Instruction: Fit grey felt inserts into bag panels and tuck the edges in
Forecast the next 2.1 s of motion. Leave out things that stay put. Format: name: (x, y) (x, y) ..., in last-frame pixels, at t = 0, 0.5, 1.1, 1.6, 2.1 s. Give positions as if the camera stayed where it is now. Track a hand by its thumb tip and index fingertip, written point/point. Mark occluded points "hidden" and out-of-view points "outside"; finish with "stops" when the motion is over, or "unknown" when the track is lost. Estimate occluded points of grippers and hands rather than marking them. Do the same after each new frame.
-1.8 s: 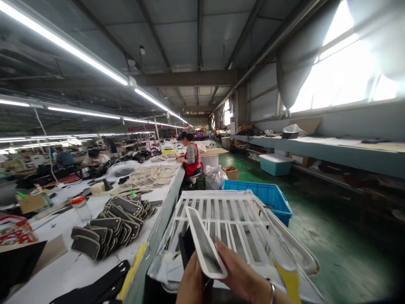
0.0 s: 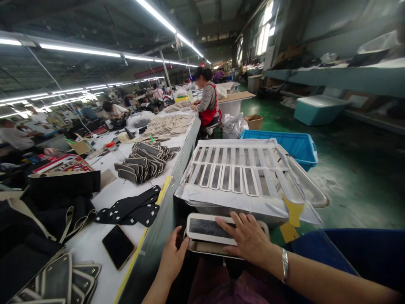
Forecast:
black bag with cream trim: (218, 251) (218, 255) (221, 253) (221, 242) (218, 238)
grey felt insert with white border: (221, 230) (221, 238) (222, 244) (218, 237) (228, 237)
left hand: (186, 236)/(182, 227) (185, 234)/(186, 225) (184, 243)/(195, 231) (192, 231)/(197, 231) (224, 244)/(230, 231)
right hand: (227, 246)/(219, 218) (231, 253)/(218, 226) (234, 260)/(218, 232) (227, 254)/(216, 225) unknown

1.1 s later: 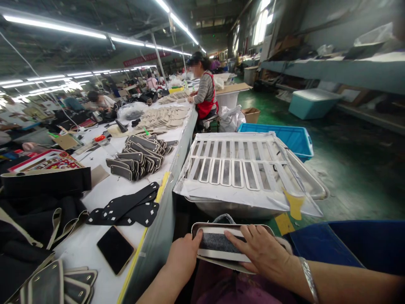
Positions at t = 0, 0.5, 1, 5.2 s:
black bag with cream trim: (230, 253) (229, 242) (226, 238) (232, 244)
grey felt insert with white border: (231, 244) (226, 236) (237, 237) (228, 237)
left hand: (190, 244)/(200, 230) (198, 232)/(203, 231) (233, 244)/(238, 229) (195, 230)/(192, 244)
right hand: (244, 260)/(226, 232) (236, 254)/(223, 224) unknown

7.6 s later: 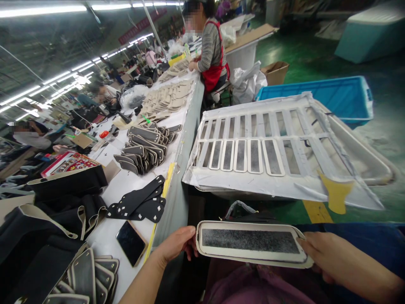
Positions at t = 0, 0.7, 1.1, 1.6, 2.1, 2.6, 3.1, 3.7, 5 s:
black bag with cream trim: (252, 243) (245, 248) (239, 245) stops
grey felt insert with white border: (250, 241) (245, 245) (240, 245) (238, 244) stops
left hand: (196, 228)/(199, 242) (210, 238)/(207, 237) (267, 261)/(282, 247) (270, 265)/(279, 245) (273, 265)/(279, 245) (274, 267)/(280, 245) (272, 265)/(279, 244) (275, 267)/(279, 243) (272, 265)/(278, 242)
right hand: (296, 241)/(301, 258) (302, 249)/(314, 265) (303, 254)/(311, 271) (287, 229)/(291, 233) (290, 221)/(298, 240) (305, 267)/(314, 289) (291, 230)/(294, 233) (290, 234)/(307, 247) (301, 240)/(317, 257)

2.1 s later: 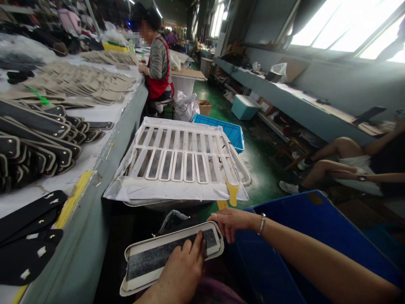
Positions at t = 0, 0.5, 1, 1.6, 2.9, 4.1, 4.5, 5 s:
right hand: (212, 217)/(217, 231) (220, 252)/(225, 267) (213, 224)/(214, 226) (212, 228)/(221, 235) (218, 231)/(226, 241) unknown

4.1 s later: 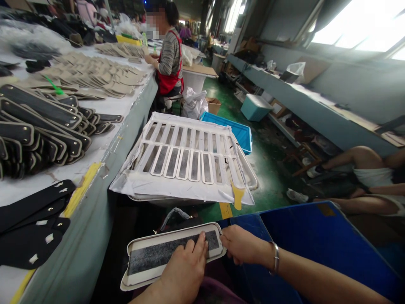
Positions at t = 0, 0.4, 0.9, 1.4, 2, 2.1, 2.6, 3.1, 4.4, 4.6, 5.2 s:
black bag with cream trim: (172, 254) (173, 254) (172, 252) (173, 253) (181, 252) (184, 251) (183, 240) (185, 251) (181, 246) (178, 245) (175, 246)
grey felt insert with white border: (174, 253) (174, 253) (174, 252) (174, 253) (181, 251) (184, 250) (179, 252) (184, 258) (182, 253) (178, 251) (175, 252)
left hand: (203, 265)/(208, 242) (202, 265)/(207, 243) (202, 266)/(207, 242) (206, 269)/(209, 244) (124, 258)/(116, 264) (130, 256)/(121, 261) (175, 242)/(188, 230) unknown

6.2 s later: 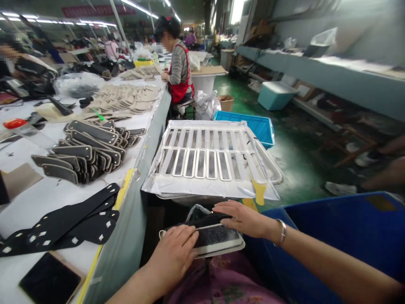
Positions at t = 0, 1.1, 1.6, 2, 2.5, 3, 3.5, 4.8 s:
black bag with cream trim: (204, 226) (205, 237) (204, 250) (202, 250) (200, 241) (204, 246) (202, 246) (213, 242)
left hand: (196, 251)/(200, 235) (220, 247)/(222, 242) (198, 258)/(196, 260) (194, 252)/(194, 253) (167, 260)/(166, 263) (159, 260)/(162, 262) (167, 256)/(164, 236) (234, 258)/(230, 215)
right hand: (225, 225)/(215, 214) (242, 241)/(239, 228) (226, 267)/(219, 246) (217, 263)/(208, 243) (199, 259)/(189, 239) (178, 267)/(168, 247) (210, 249)/(199, 221) unknown

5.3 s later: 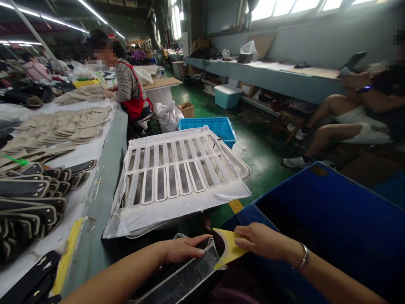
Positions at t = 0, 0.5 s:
black bag with cream trim: (177, 279) (182, 269)
grey felt insert with white border: (180, 279) (186, 272)
yellow plastic scraper: (229, 247) (215, 241)
right hand: (237, 242)/(243, 246) (216, 242)/(216, 227)

